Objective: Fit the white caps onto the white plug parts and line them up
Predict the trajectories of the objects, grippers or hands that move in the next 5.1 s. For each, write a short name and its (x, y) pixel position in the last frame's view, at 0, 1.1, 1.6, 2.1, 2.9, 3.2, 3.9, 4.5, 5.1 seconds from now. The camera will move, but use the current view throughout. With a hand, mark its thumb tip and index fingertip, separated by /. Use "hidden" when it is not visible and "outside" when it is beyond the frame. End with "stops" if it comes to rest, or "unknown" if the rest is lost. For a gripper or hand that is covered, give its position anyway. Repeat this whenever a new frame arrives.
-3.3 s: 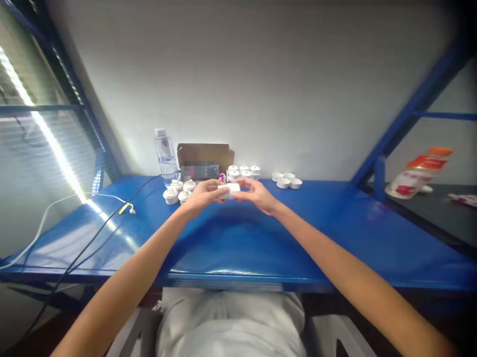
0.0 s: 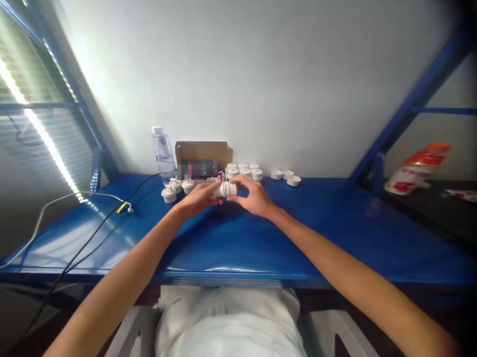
white plug part: (221, 189) (221, 186) (228, 189) (227, 198) (266, 175) stops
white cap: (232, 189) (231, 185) (237, 188) (233, 191) (266, 167) stops
white plug part: (189, 186) (189, 186) (189, 186) (189, 186) (192, 184) (193, 184) (222, 197) (221, 192) (219, 190)
white cap: (277, 175) (277, 175) (277, 175) (277, 175) (276, 174) (276, 174) (246, 175) (230, 187) (229, 189)
left hand: (223, 183)/(226, 188) (225, 182)/(223, 184) (230, 186)/(227, 186) (228, 188)/(231, 206) (199, 186)/(195, 177) (199, 187)/(197, 178) (225, 205)/(224, 187) (224, 197)/(224, 189) (222, 183)/(224, 193)
right hand: (228, 199)/(230, 185) (228, 190)/(228, 181) (236, 175)/(233, 188) (233, 182)/(230, 192) (270, 182)/(269, 170) (272, 184)/(272, 169) (242, 181)/(241, 173) (229, 197)/(226, 184) (228, 199)/(227, 185)

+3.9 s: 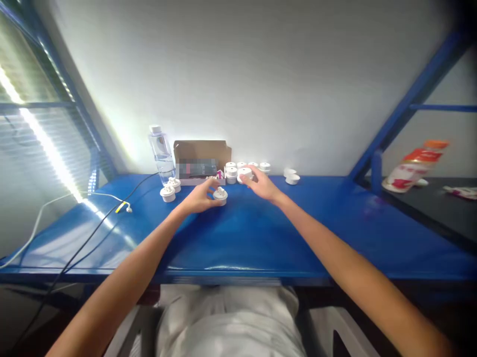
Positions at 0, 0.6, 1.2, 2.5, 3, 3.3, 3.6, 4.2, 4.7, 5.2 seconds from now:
white plug part: (220, 196) (218, 191) (216, 189) (216, 189) (221, 185) (220, 185) (220, 186) (270, 184) (267, 180) (267, 180)
white cap: (244, 175) (228, 186) (227, 189) (227, 189) (231, 186) (230, 185) (230, 186) (274, 177) (267, 172) (267, 172)
white plug part: (168, 194) (168, 194) (168, 194) (168, 194) (168, 194) (168, 194) (168, 194) (168, 194) (173, 197) (179, 199)
white cap: (292, 179) (292, 179) (292, 179) (292, 179) (292, 179) (292, 179) (292, 179) (289, 176) (287, 175) (283, 175)
left hand: (224, 204)/(222, 186) (223, 196)/(222, 189) (220, 182)/(222, 192) (223, 183)/(222, 189) (224, 182)/(226, 181) (224, 186)/(222, 174) (225, 188)/(221, 176) (206, 188)/(204, 181) (184, 188)/(182, 178) (192, 189)/(187, 178)
right hand: (240, 180)/(240, 172) (228, 196)/(224, 183) (226, 198)/(225, 185) (224, 196)/(226, 184) (232, 178)/(229, 188) (232, 179)/(229, 186) (231, 181)/(228, 187) (267, 177)/(276, 172) (282, 180)/(288, 171) (279, 171)/(280, 173)

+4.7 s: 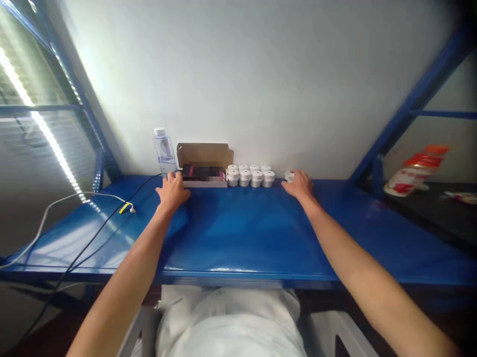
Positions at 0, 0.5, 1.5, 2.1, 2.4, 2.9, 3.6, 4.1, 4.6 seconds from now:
white plug part: (177, 198) (183, 200) (223, 200) (221, 193) (222, 194) (221, 187) (221, 193) stops
white cap: (289, 178) (285, 177) (232, 185) (230, 192) (231, 193) (231, 187) (231, 192) stops
left hand: (187, 190)/(185, 179) (195, 191)/(189, 179) (229, 211)/(227, 187) (225, 198)/(223, 190) (225, 189)/(224, 190) (223, 182)/(225, 185) (227, 189)/(227, 189) stops
right hand: (284, 183)/(290, 174) (281, 173)/(281, 176) (232, 195)/(228, 181) (232, 201)/(231, 187) (232, 198)/(230, 188) (228, 198)/(228, 181) (229, 194)/(227, 188) (230, 199)/(230, 183) (228, 198)/(230, 186)

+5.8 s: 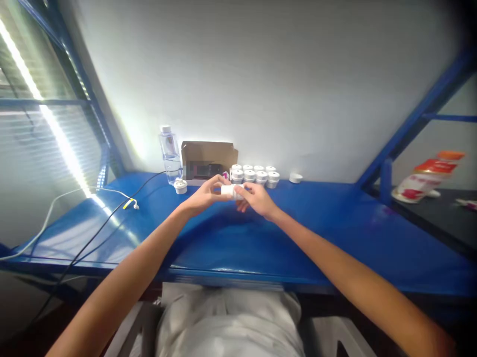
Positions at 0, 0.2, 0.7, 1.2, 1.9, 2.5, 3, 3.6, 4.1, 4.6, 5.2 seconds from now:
white plug part: (227, 192) (230, 196) (231, 195) (226, 191) (229, 191) (233, 193) (233, 203) (224, 193) (221, 193) (221, 193) (227, 188)
white cap: (238, 192) (241, 197) (243, 196) (237, 189) (240, 190) (242, 194) (241, 205) (232, 192) (230, 194) (230, 194) (238, 189)
left hand: (233, 196)/(231, 188) (237, 205)/(234, 190) (239, 198)/(235, 191) (229, 182)/(234, 190) (234, 192)/(232, 189) (236, 186)/(232, 193) (231, 191)/(230, 203) (221, 182)/(223, 195) (219, 179)/(220, 193) (220, 182)/(222, 194) (239, 188)/(235, 177)
right hand: (235, 189)/(235, 194) (241, 180)/(237, 203) (240, 185)/(243, 187) (234, 201)/(236, 184) (235, 189)/(238, 189) (242, 180)/(242, 199) (242, 184)/(239, 204) (231, 202)/(227, 191) (232, 202)/(228, 186) (229, 202)/(230, 189) (244, 177)/(239, 189)

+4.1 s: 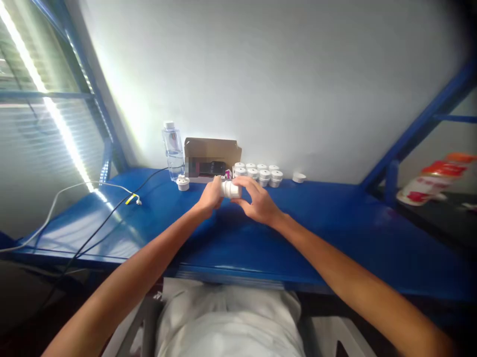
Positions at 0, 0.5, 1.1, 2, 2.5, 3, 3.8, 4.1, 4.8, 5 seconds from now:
white plug part: (227, 189) (227, 190) (234, 184) (275, 190) (285, 178) stops
white cap: (236, 190) (235, 191) (245, 185) (279, 181) (286, 170) stops
white plug part: (183, 183) (183, 183) (183, 183) (183, 183) (183, 183) (184, 180) (242, 203) (241, 203) (232, 188) (232, 189)
white cap: (299, 178) (299, 178) (299, 178) (299, 178) (299, 178) (297, 179) (244, 194) (246, 196) (246, 186) (245, 188)
left hand: (221, 176)/(222, 190) (223, 179)/(224, 192) (242, 185)/(237, 174) (224, 179)/(218, 177) (216, 179)/(213, 179) (189, 180)/(181, 172) (243, 210)/(240, 198) (243, 210)/(240, 197) (235, 185)/(235, 185) (236, 187)/(234, 187)
right hand: (235, 199)/(231, 184) (231, 199)/(233, 186) (247, 175)/(241, 187) (271, 182)/(277, 185) (280, 186)/(279, 177) (291, 185)/(300, 176) (241, 185)/(240, 188) (239, 190)/(237, 192) (240, 194)/(240, 183) (238, 196)/(239, 184)

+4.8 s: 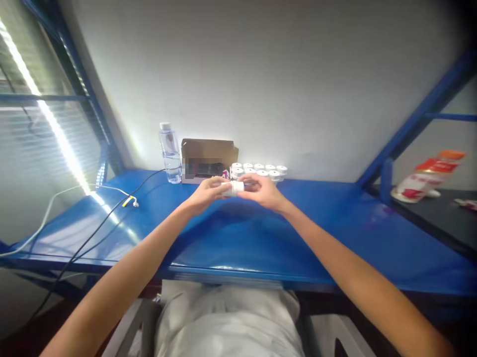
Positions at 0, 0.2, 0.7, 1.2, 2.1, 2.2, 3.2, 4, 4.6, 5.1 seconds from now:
white plug part: (229, 188) (229, 190) (229, 183) (228, 185) (230, 185) (231, 184) (234, 188) (230, 189) (240, 192) (292, 188)
white cap: (238, 187) (239, 189) (241, 184) (237, 186) (239, 186) (240, 187) (241, 187) (239, 189) (248, 189) (295, 180)
left hand: (233, 186)/(233, 186) (233, 188)/(232, 188) (236, 187)/(232, 185) (227, 172)/(222, 192) (236, 189)/(238, 179) (237, 190)/(238, 176) (238, 190)/(232, 186) (238, 199)/(239, 188) (246, 198)/(239, 195) (238, 205)/(236, 206)
right hand: (238, 195)/(238, 184) (236, 196)/(237, 185) (237, 193)/(239, 178) (244, 192)/(240, 189) (241, 180)/(237, 185) (243, 177)/(238, 185) (243, 180)/(240, 186) (240, 184)/(248, 184) (247, 177)/(251, 187) (288, 187)/(296, 182)

